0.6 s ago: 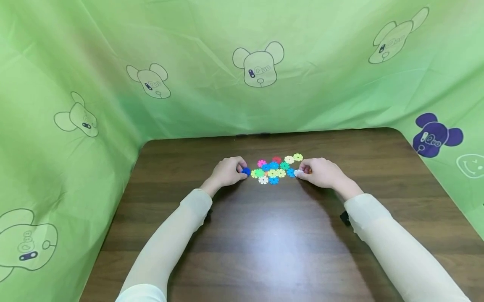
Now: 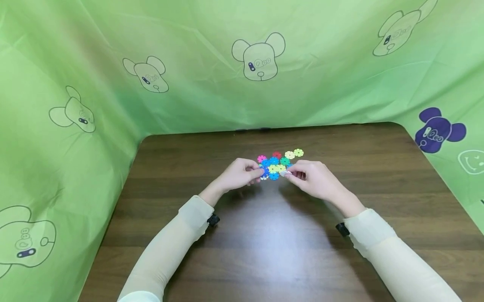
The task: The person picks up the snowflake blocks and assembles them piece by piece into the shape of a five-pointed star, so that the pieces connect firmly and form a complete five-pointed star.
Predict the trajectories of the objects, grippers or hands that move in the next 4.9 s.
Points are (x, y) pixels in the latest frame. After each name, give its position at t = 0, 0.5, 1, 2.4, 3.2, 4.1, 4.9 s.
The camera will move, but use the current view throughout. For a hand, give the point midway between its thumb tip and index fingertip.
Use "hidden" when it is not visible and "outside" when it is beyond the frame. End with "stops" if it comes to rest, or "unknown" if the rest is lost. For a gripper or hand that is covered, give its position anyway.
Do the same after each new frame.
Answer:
dark blue snowflake block: (265, 173) (270, 179) (270, 183) (259, 175) (267, 176) (270, 179) (266, 213)
white snowflake block: (287, 173) (278, 176) (275, 179) (265, 172) (273, 172) (275, 174) (273, 218)
blue snowflake block: hidden hidden hidden (292, 173) (275, 178) (274, 180) (269, 222)
left hand: (275, 175) (280, 180) (280, 184) (270, 176) (276, 177) (280, 183) (274, 216)
right hand: (300, 177) (290, 181) (290, 184) (303, 176) (289, 182) (288, 186) (315, 165)

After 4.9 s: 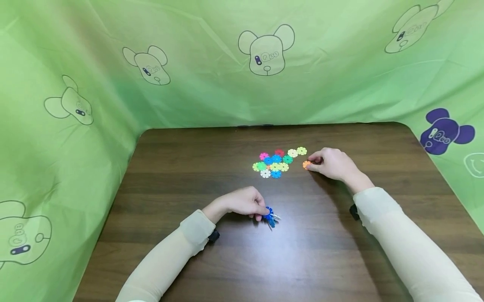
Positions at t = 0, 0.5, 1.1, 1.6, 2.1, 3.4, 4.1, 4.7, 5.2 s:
orange snowflake block: (307, 165) (310, 168) (310, 169) (304, 164) (299, 167) (288, 175) (272, 158) stops
light green snowflake block: (261, 166) (261, 166) (261, 166) (263, 165) (262, 164) (278, 176) (265, 162) (261, 162) (261, 163)
left hand: (277, 215) (271, 211) (270, 167) (274, 167) (276, 166) (289, 180) (278, 164) (273, 163) (275, 166)
right hand: (319, 164) (324, 168) (324, 170) (317, 170) (311, 171) (298, 180) (294, 170) stops

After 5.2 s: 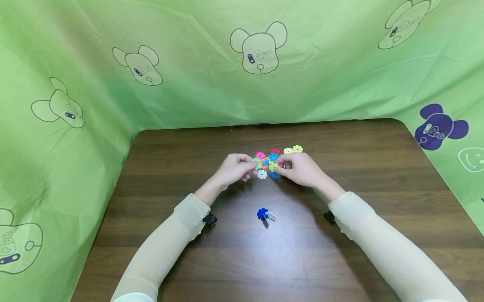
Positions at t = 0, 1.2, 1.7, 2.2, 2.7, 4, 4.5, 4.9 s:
orange snowflake block: (264, 159) (273, 165) (273, 166) (279, 197) stops
light green snowflake block: (256, 163) (267, 170) (266, 171) (272, 196) stops
yellow snowflake block: (273, 166) (272, 171) (271, 173) (276, 203) stops
blue snowflake block: (274, 174) (274, 174) (274, 174) (274, 174) (276, 173) (286, 169) (285, 167) (281, 168)
left hand: (270, 166) (279, 172) (277, 174) (282, 200) (285, 203) (276, 175) (280, 170) (281, 173)
right hand: (287, 168) (286, 175) (288, 174) (286, 173) (287, 173) (298, 174) stops

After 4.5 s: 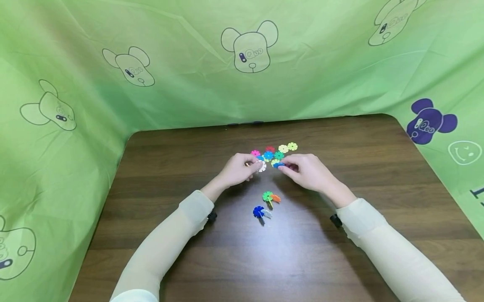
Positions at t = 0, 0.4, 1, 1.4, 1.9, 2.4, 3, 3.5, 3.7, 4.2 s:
white snowflake block: (262, 167) (264, 170) (264, 174) (262, 173) (249, 166) (249, 166) (256, 168) (260, 168) stops
blue snowflake block: (278, 165) (275, 166) (273, 170) (268, 169) (256, 162) (256, 161) (260, 161) (265, 162) stops
left hand: (274, 168) (276, 171) (276, 175) (274, 175) (262, 166) (261, 167) (268, 168) (272, 168) stops
right hand: (292, 169) (289, 170) (287, 174) (282, 173) (287, 164) (287, 164) (288, 171) (283, 174) stops

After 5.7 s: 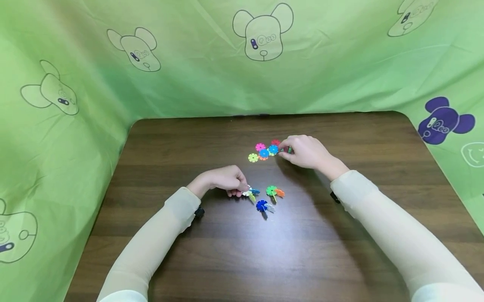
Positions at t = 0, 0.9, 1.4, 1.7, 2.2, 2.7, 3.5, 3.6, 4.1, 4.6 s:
yellow snowflake block: (253, 158) (253, 158) (253, 158) (253, 158) (254, 157) (260, 155) (266, 161) (267, 161) (266, 163) (250, 158)
blue snowflake block: (273, 149) (273, 149) (278, 153) (284, 154) (291, 155) (288, 154) (278, 159) (277, 159) (274, 161) (258, 156)
left hand: (258, 193) (251, 179) (258, 161) (266, 156) (268, 158) (272, 159) (277, 164) (278, 164) (278, 166) (263, 160)
right hand: (292, 153) (286, 150) (291, 154) (297, 157) (303, 160) (299, 160) (290, 165) (289, 165) (286, 166) (284, 158)

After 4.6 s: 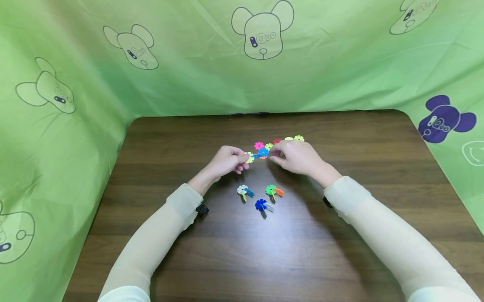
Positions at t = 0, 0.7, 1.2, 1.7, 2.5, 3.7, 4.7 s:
yellow snowflake block: (250, 157) (243, 157) (247, 155) (257, 157) (262, 159) (252, 176) (254, 179)
blue snowflake block: (257, 155) (250, 155) (255, 152) (263, 152) (268, 155) (260, 176) (263, 178)
blue snowflake block: (263, 152) (262, 152) (265, 155) (266, 158) (267, 161) (258, 181) (259, 183)
left hand: (263, 160) (255, 158) (260, 157) (269, 157) (273, 162) (259, 176) (271, 159)
right hand: (283, 157) (277, 153) (280, 157) (282, 161) (282, 165) (290, 142) (291, 144)

